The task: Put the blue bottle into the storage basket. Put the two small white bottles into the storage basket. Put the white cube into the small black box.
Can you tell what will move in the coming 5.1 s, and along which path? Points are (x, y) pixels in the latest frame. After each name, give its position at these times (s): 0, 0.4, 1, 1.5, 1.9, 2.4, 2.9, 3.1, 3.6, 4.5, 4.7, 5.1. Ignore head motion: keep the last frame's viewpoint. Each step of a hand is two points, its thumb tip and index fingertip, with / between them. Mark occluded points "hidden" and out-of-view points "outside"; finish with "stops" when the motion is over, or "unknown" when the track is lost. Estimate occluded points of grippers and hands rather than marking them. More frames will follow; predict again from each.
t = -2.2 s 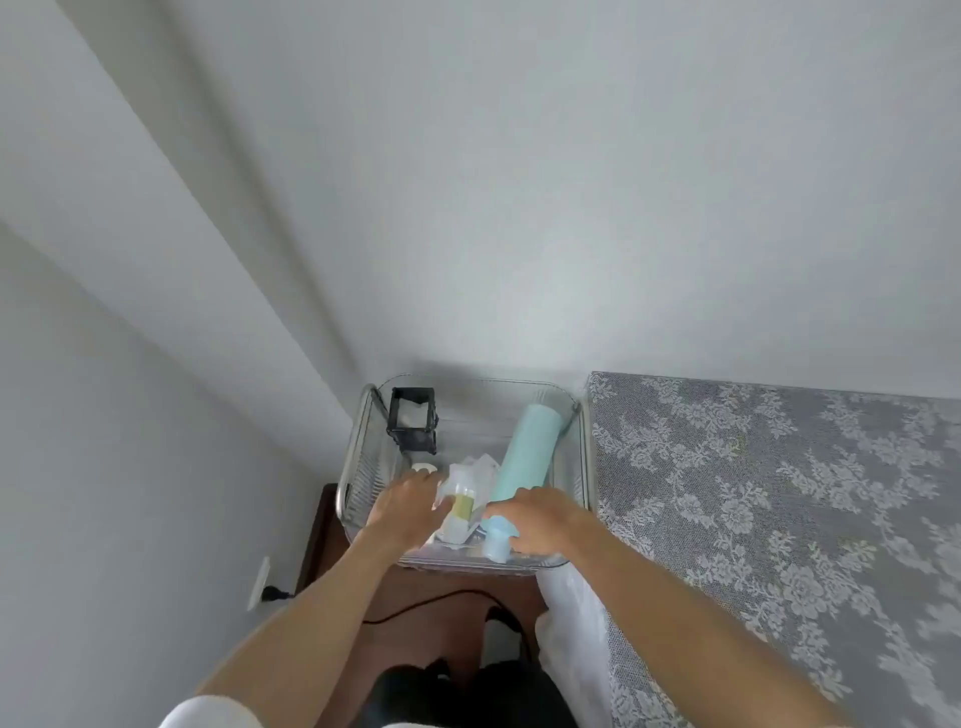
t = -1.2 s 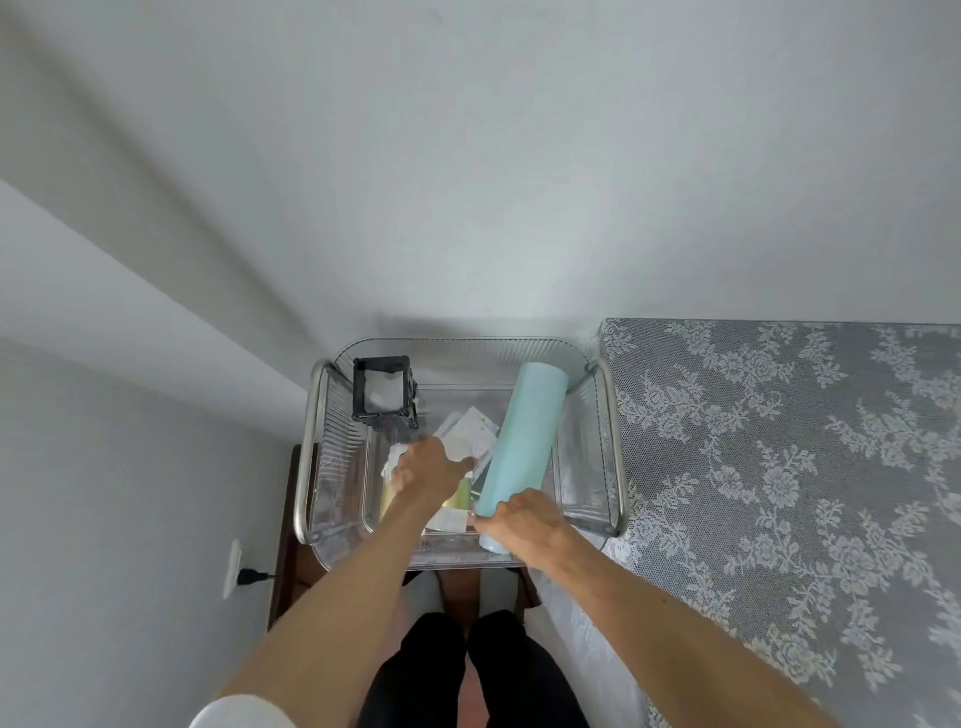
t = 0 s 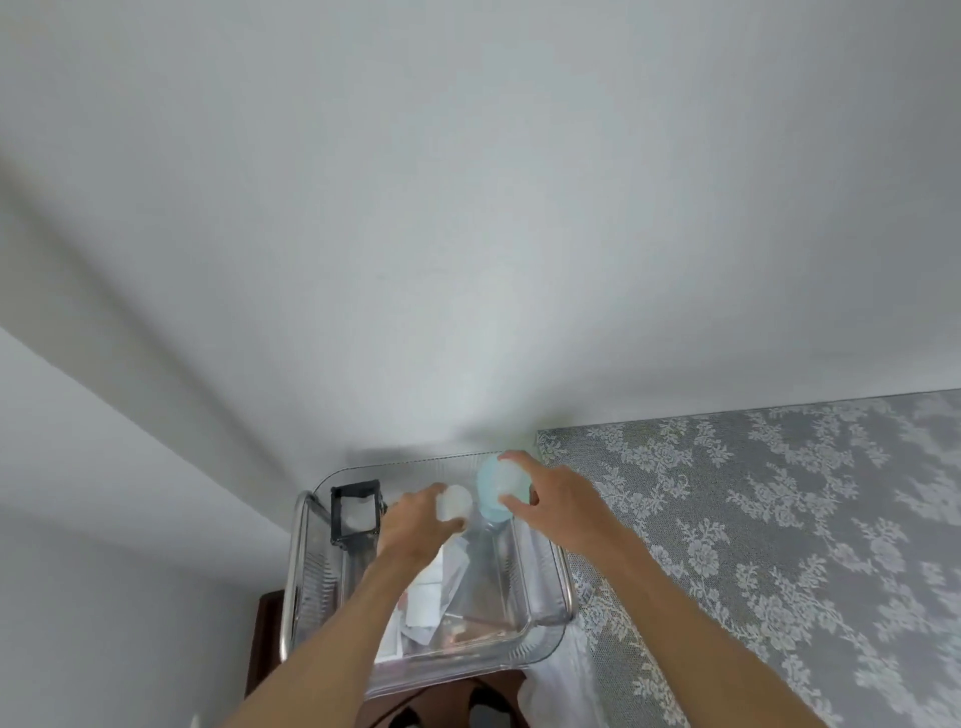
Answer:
small white bottle: (371, 589) (371, 589) (371, 589) (371, 589) (371, 589) (360, 609) (405, 521) (417, 507) (426, 502) stops
left hand: (470, 517)/(444, 482) (468, 505)/(452, 473) (458, 502)/(423, 459) (308, 549)/(276, 510) (318, 555)/(282, 506) (310, 575)/(278, 513) (316, 570)/(281, 510) (320, 572)/(282, 510) (319, 569)/(279, 508) (383, 599)/(375, 581) (378, 595)/(369, 576) (376, 589)/(378, 585)
right hand: (501, 494)/(500, 454) (507, 470)/(510, 433) (510, 475)/(518, 416) (391, 580)/(389, 572) (357, 576)/(395, 563) (349, 597)/(381, 602) (392, 521)/(422, 495) (403, 510)/(432, 486) (418, 510)/(437, 479) (427, 565)/(426, 546) (432, 564)/(431, 549) (435, 561)/(435, 559)

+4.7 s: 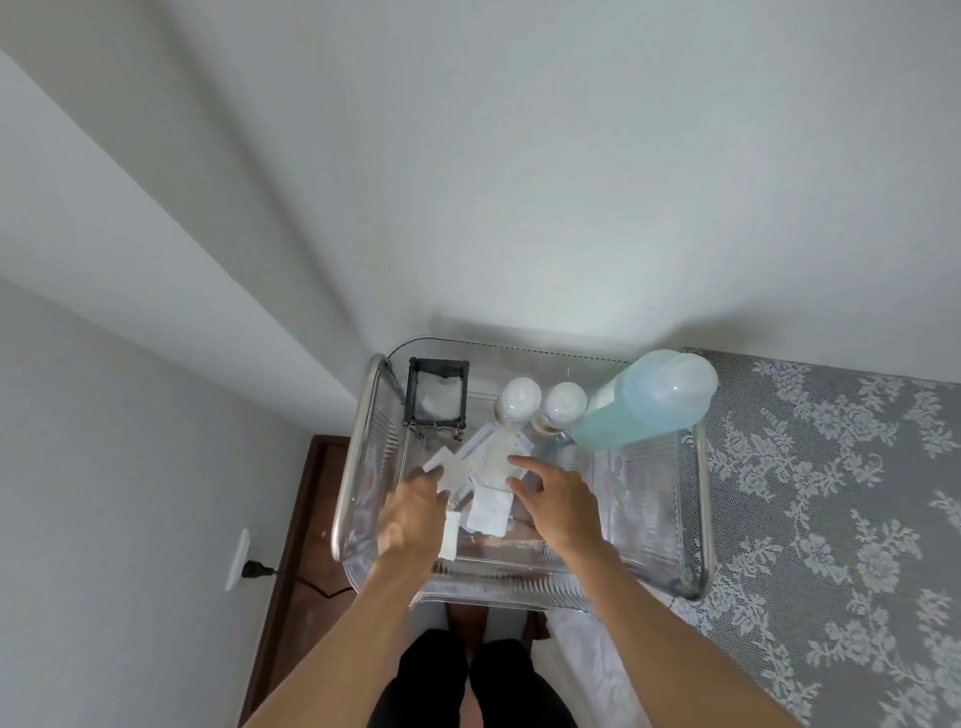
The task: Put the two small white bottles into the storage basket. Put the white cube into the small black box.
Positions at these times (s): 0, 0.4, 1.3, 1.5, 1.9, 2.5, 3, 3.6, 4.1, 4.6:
white square pad: (446, 468) (449, 469) (452, 434) (450, 385) (447, 397) hidden hidden hidden hidden hidden
white square pad: (497, 468) (502, 469) (510, 495) (508, 488) (508, 460) (435, 390) (438, 396) stops
white square pad: (449, 536) (449, 536) (449, 536) (449, 536) (449, 536) (449, 536) (449, 536) (449, 536) (454, 519) (457, 501)
left hand: (441, 488)/(433, 464) (442, 483)/(444, 478) (430, 429)/(436, 444) (428, 381)/(433, 400) (429, 408)/(428, 423) (388, 447)/(366, 379) (373, 438)/(352, 380) (438, 537)/(440, 509) (433, 519)/(436, 513) (462, 496)/(455, 502)
right hand: (510, 473)/(510, 455) (514, 471)/(512, 467) (518, 505)/(519, 489) (514, 508)/(516, 488) (513, 482)/(515, 464) (438, 391)/(440, 383) (436, 394)/(438, 379) (498, 524)/(495, 506) (498, 506)/(499, 483) (512, 502)/(511, 492)

